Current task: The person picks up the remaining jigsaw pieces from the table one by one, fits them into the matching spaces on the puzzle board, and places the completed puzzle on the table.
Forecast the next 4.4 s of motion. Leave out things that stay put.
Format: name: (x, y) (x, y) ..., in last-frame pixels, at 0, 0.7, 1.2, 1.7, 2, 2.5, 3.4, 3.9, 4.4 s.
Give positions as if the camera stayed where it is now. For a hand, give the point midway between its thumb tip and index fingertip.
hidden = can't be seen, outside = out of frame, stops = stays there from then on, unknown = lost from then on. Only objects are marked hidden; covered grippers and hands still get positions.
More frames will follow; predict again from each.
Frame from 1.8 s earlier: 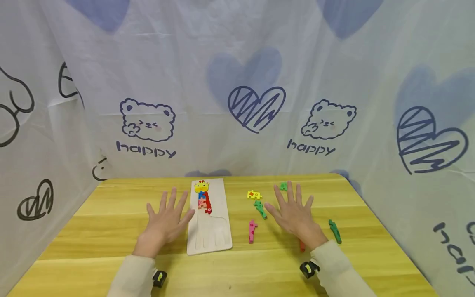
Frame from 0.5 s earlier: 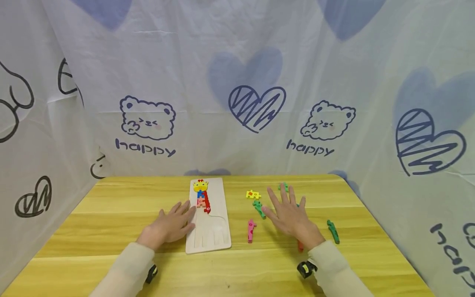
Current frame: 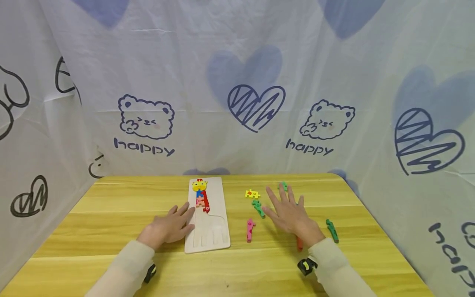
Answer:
small light green puzzle piece: (283, 186) (283, 186) (283, 186) (283, 188) (283, 188) (284, 189) (280, 189) (270, 186) (261, 189)
right hand: (262, 194) (268, 193) (273, 187) (275, 187) (276, 187) (277, 189) (274, 187) (265, 185) (256, 188)

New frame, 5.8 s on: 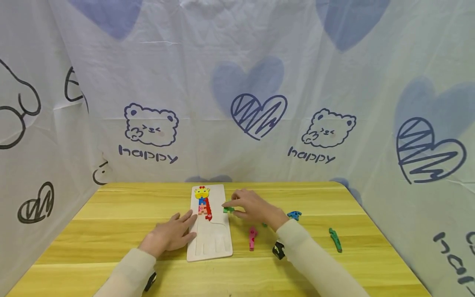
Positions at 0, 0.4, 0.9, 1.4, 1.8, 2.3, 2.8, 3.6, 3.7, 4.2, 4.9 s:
small light green puzzle piece: (229, 210) (222, 215) (215, 217) (210, 218) (207, 218) stops
right hand: (226, 207) (221, 211) (213, 213) (209, 215) (206, 215) (204, 214) (203, 215) (205, 217) (205, 216) (215, 209) (244, 202)

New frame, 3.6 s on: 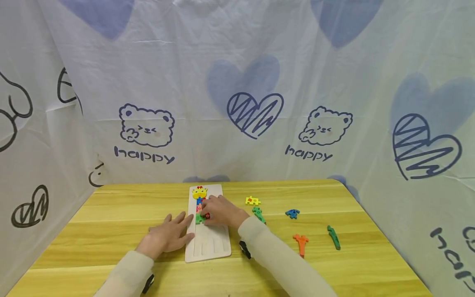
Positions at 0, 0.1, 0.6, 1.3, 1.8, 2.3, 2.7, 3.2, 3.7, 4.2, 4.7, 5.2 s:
yellow puzzle piece with red spots: (252, 200) (252, 200) (252, 200) (252, 200) (253, 202) (253, 201) (251, 201) (249, 202) (243, 201) (239, 204) (231, 209) (223, 213)
right hand: (202, 217) (203, 217) (213, 209) (242, 202) (248, 201) (246, 200) (246, 200) (243, 199) (238, 199) (233, 201) (225, 206) (218, 212)

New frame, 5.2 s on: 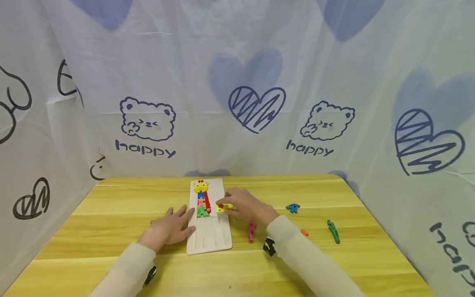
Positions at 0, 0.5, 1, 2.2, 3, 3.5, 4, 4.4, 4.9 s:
yellow puzzle piece with red spots: (224, 207) (216, 213) (210, 216) (204, 220) stops
right hand: (219, 206) (212, 211) (206, 214) (201, 219) (202, 219) (202, 219) (202, 219) (205, 209) (237, 198)

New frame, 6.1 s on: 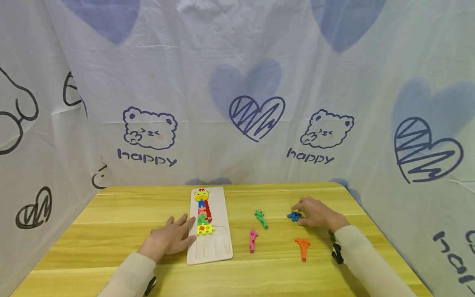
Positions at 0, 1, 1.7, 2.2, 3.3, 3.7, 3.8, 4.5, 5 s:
rounded blue puzzle piece: (295, 217) (289, 213) (263, 212) (247, 216) (222, 225) (219, 226) stops
right hand: (289, 212) (283, 212) (259, 212) (243, 216) (219, 224) (217, 225) stops

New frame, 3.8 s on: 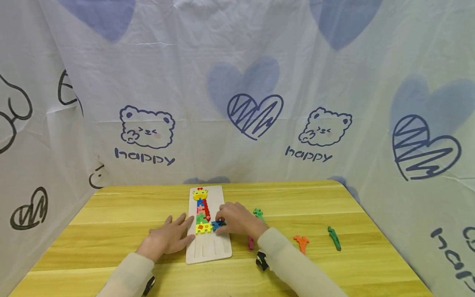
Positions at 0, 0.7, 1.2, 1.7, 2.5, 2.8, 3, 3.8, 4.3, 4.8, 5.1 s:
right hand: (216, 224) (214, 225) (214, 225) (229, 218) (223, 228) (219, 228) (218, 228) (220, 230) (239, 236) (246, 238) (247, 238)

